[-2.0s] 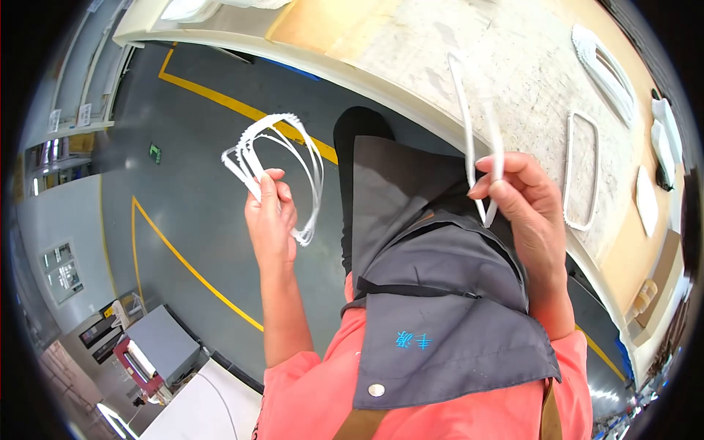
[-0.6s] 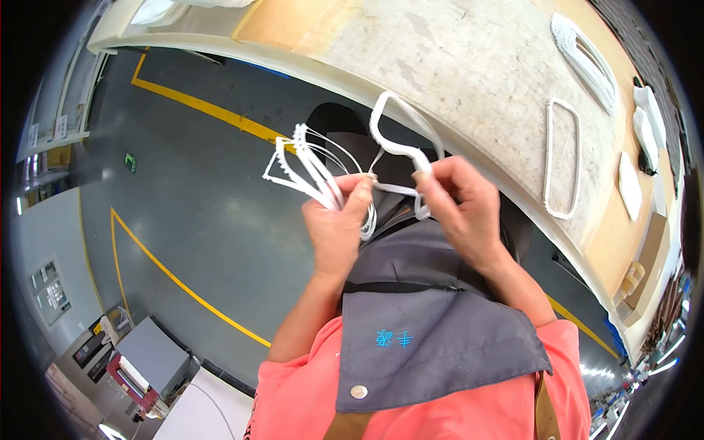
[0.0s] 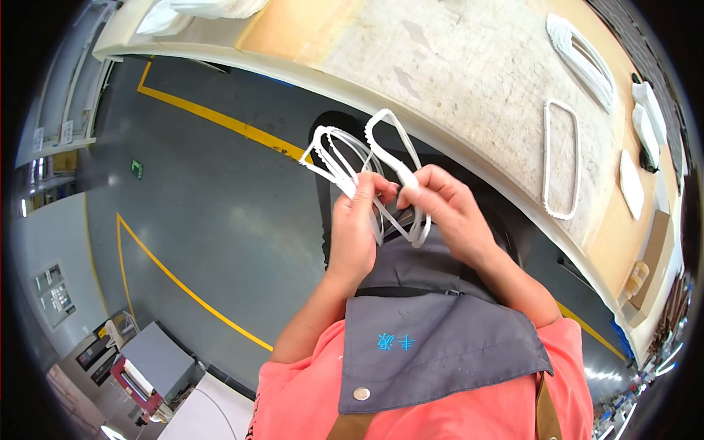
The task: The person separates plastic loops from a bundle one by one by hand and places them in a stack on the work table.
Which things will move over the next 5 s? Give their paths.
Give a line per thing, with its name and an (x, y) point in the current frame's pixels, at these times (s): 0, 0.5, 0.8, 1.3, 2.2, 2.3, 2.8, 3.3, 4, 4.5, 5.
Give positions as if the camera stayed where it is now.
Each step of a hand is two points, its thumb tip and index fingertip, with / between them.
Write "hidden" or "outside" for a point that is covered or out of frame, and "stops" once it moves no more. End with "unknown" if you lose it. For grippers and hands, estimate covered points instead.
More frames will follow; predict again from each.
bunch of white plastic loops: (343, 174) (250, 200) (245, 211) (343, 188) (336, 181) (334, 180) (339, 188) (344, 193) (330, 193) (340, 186) (329, 181)
thin bundle of white plastic loops: (400, 176) (505, 139) (602, 149) (394, 186) (396, 192) (397, 190) (412, 183) (412, 183) (399, 183) (396, 184) (391, 173)
left hand: (362, 174)/(386, 183) (251, 184)/(264, 185) (214, 201)/(225, 198) (363, 191)/(380, 188) (383, 204)/(386, 191) (385, 204)/(386, 194) (379, 190)/(382, 181) (331, 175)/(339, 181) (336, 185)/(357, 187) (379, 201)/(383, 187) (383, 202)/(383, 192)
right hand: (413, 190)/(406, 195) (586, 137)/(574, 125) (622, 152)/(609, 135) (402, 199)/(396, 203) (400, 206)/(399, 210) (400, 208)/(403, 212) (420, 192)/(418, 196) (454, 159)/(444, 168) (413, 190)/(408, 192) (403, 198)/(393, 204) (402, 206)/(404, 206)

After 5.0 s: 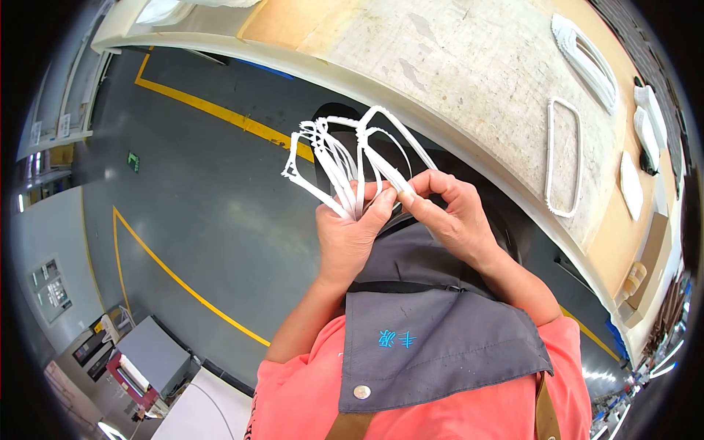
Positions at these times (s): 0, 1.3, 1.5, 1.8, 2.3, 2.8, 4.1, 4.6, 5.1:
bunch of white plastic loops: (332, 172) (248, 192) (234, 199) (302, 202) (266, 192) (327, 175) (354, 191) (263, 192) (349, 166)
thin bundle of white plastic loops: (396, 165) (567, 184) (557, 156) (413, 152) (413, 160) (401, 187) (419, 162) (562, 156) (419, 170)
left hand: (387, 194)/(387, 184) (237, 181)/(249, 177) (231, 180)/(249, 176) (247, 171)/(266, 167) (266, 169)/(290, 166) (377, 188)/(383, 180) (323, 166)/(328, 165) (240, 171)/(258, 165) (375, 165)/(390, 166)
right hand: (407, 199)/(408, 199) (609, 139)/(601, 124) (590, 139)/(571, 125) (452, 165)/(439, 157) (429, 180)/(423, 177) (403, 193)/(396, 200) (469, 144)/(457, 151) (577, 136)/(563, 130) (415, 177)/(410, 186)

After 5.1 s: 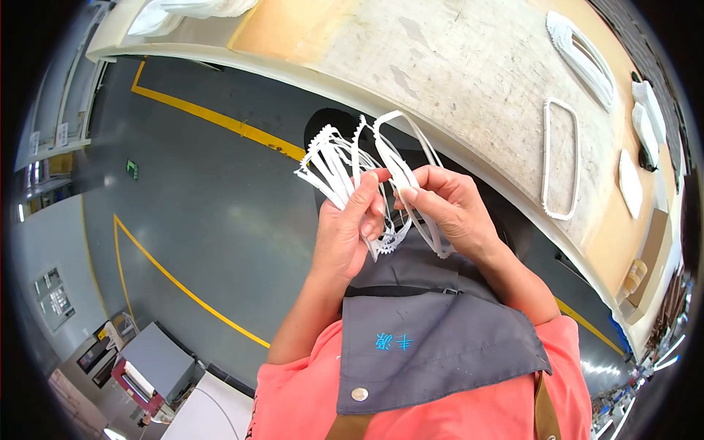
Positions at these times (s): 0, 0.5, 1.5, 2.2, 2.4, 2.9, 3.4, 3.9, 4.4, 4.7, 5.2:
bunch of white plastic loops: (341, 179) (342, 182) (338, 190) (347, 197) (355, 192) (214, 214) (337, 192) (335, 193) (302, 204) (232, 207) (340, 188)
thin bundle of white plastic loops: (411, 181) (397, 186) (404, 200) (404, 179) (399, 165) (599, 160) (382, 175) (375, 176) (443, 147) (575, 137) (380, 179)
left hand: (367, 178)/(383, 177) (380, 194)/(388, 180) (385, 210)/(387, 199) (358, 180)/(369, 170) (355, 174)/(374, 172) (206, 199)/(222, 193) (348, 179)/(374, 181) (364, 190)/(373, 185) (254, 183)/(258, 181) (226, 192)/(239, 184) (355, 182)/(377, 173)
right hand: (408, 188)/(403, 197) (404, 194)/(400, 202) (406, 208)/(402, 217) (429, 187)/(418, 196) (416, 191)/(407, 198) (614, 155)/(606, 140) (389, 202)/(384, 210) (389, 198)/(385, 209) (546, 137)/(534, 129) (600, 149)/(588, 135) (386, 204)/(382, 206)

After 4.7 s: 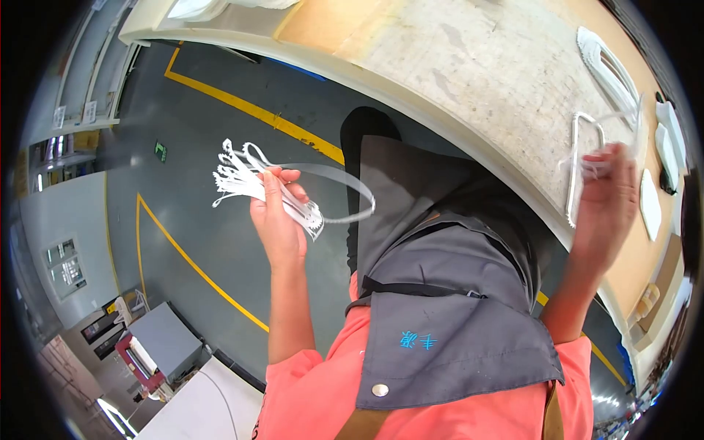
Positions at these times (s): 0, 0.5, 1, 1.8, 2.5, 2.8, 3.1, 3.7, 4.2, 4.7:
bunch of white plastic loops: (269, 189) (380, 180) (383, 179) (368, 194) (329, 175) (380, 172) (371, 181) (239, 204) (378, 186) (380, 189)
thin bundle of white plastic loops: (600, 148) (418, 175) (425, 168) (478, 161) (462, 125) (422, 161) (419, 160) (581, 128) (416, 167) (422, 160)
left hand: (266, 174)/(279, 168) (395, 174)/(416, 169) (411, 185)/(419, 179) (342, 169)/(352, 170) (344, 165)/(360, 162) (393, 171)/(407, 164) (384, 168)/(394, 162) (222, 186)/(229, 176) (391, 177)/(410, 171) (393, 180)/(408, 178)
right hand: (622, 161)/(612, 147) (423, 199)/(417, 201) (434, 191)/(437, 193) (551, 141)/(544, 138) (457, 168)/(450, 171) (417, 189)/(405, 186) (440, 172)/(427, 179) (596, 144)/(582, 128) (432, 190)/(422, 190) (443, 184)/(436, 188)

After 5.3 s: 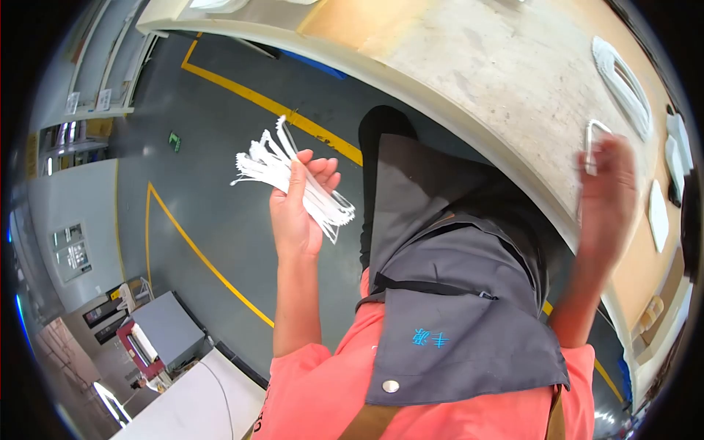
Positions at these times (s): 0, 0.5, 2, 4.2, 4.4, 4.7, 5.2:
bunch of white plastic loops: (292, 179) (374, 173) (517, 163) (624, 88) stops
rectangular bundle of white plastic loops: (596, 148) (596, 148) (596, 148) hidden hidden (607, 162) (496, 169)
left hand: (296, 162)/(308, 156) (396, 166)/(413, 158) (517, 174)/(517, 151) unknown
right hand: (618, 154)/(609, 141) (424, 182)/(417, 191) (593, 186)/(595, 168) unknown

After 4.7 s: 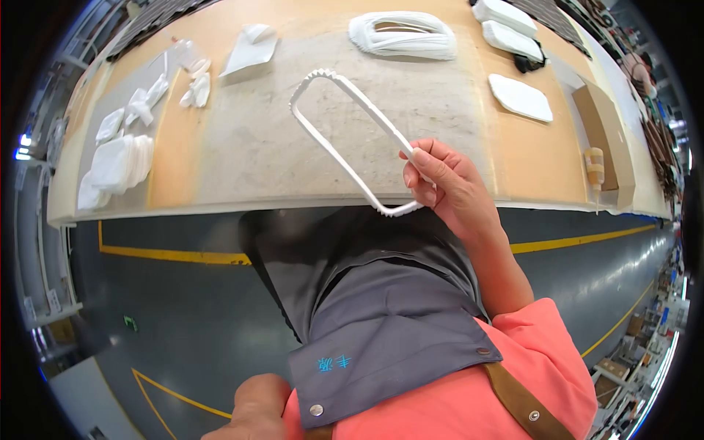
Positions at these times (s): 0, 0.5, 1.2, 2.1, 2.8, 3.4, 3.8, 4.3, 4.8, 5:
rectangular bundle of white plastic loops: (361, 143) (279, 236) (274, 254) (289, 258) (287, 257) (290, 244) (286, 224) (295, 236) (261, 268) (263, 261)
single white plastic loop: hidden hidden hidden hidden hidden hidden (265, 254) (218, 280) (246, 288) (246, 288)
right hand: (421, 152)/(405, 158) (332, 218)/(322, 227) (303, 282)/(305, 277) (301, 263)/(304, 271) (301, 259)/(304, 270) (303, 268)/(305, 260) (314, 201)/(310, 211) (299, 201)/(294, 202) (262, 275)/(272, 277) (261, 273)/(271, 275)

